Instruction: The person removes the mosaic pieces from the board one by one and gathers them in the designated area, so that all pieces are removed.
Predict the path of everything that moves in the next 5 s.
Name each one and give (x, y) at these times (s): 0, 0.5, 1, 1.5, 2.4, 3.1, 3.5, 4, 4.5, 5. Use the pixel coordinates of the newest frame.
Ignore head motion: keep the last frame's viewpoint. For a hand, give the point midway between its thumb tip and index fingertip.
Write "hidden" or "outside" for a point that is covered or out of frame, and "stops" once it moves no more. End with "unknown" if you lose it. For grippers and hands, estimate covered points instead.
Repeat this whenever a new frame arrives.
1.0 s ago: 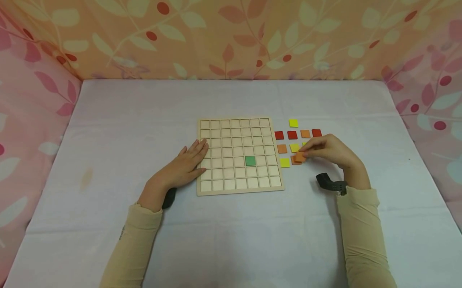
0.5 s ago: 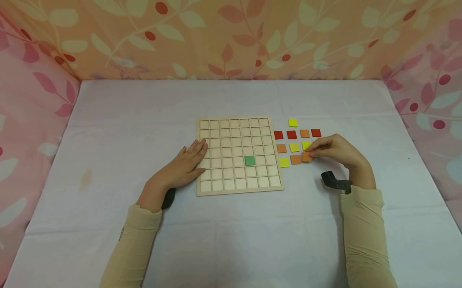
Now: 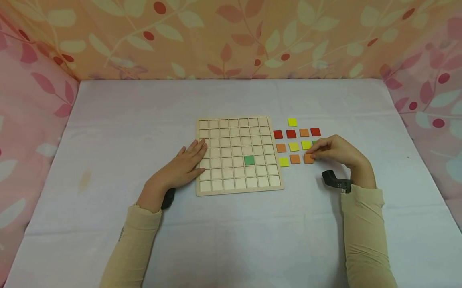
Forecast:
right hand: (310, 155) (311, 154) (308, 152) (298, 152) (269, 155) (255, 159) (251, 159) stops

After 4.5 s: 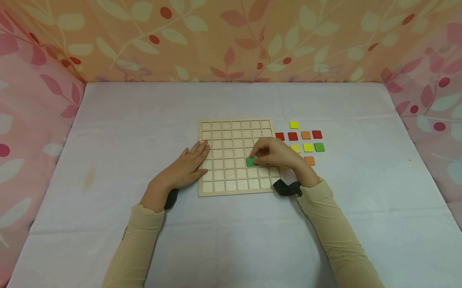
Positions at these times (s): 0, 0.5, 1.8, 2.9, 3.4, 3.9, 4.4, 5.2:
green square tile: (252, 162) (252, 162) (265, 160) (280, 158) (289, 156) (296, 156) (307, 157) hidden
right hand: (252, 161) (251, 161) (265, 158) (280, 155) (290, 154) (297, 154) (308, 154) unknown

